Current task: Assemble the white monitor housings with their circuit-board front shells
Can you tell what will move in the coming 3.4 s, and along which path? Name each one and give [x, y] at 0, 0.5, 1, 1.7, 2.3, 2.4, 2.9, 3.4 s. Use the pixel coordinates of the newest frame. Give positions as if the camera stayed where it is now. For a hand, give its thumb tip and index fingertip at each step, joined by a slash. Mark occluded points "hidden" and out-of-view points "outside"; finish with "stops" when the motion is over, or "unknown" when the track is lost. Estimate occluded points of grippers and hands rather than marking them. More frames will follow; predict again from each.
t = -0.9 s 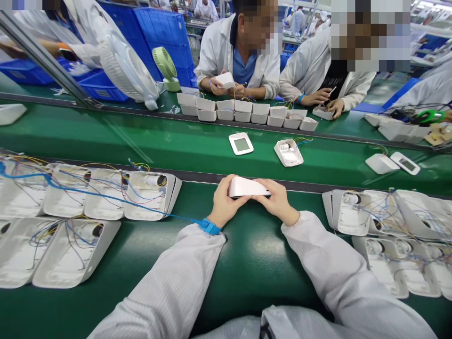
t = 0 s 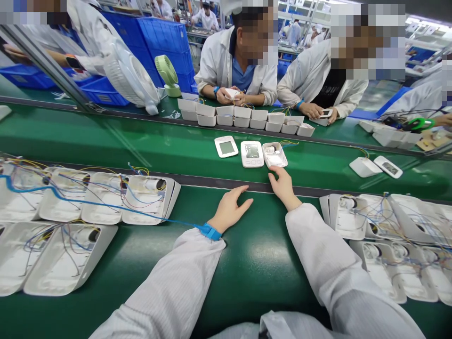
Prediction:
white front shell with circuit board: [226, 146] [226, 146] [212, 141] [241, 198] [231, 193] [232, 193] [231, 193] [228, 196]
white open housing with wires: [274, 155] [274, 167] [274, 164] [283, 178] [266, 202] [263, 205] [263, 212] [263, 212]
left hand: [251, 200]/[249, 187] [231, 181]/[235, 177] [224, 145]/[211, 143] [229, 197]/[238, 183] [210, 185]/[237, 177] [213, 184]/[237, 177] [225, 188]/[242, 181] [231, 191]/[242, 184]
right hand: [270, 174]/[268, 167] [259, 181]/[264, 181] [257, 181]/[262, 181] [253, 189]/[258, 186] [283, 193]/[272, 178] [280, 195]/[273, 180] [266, 236]/[246, 220] [252, 205]/[250, 203]

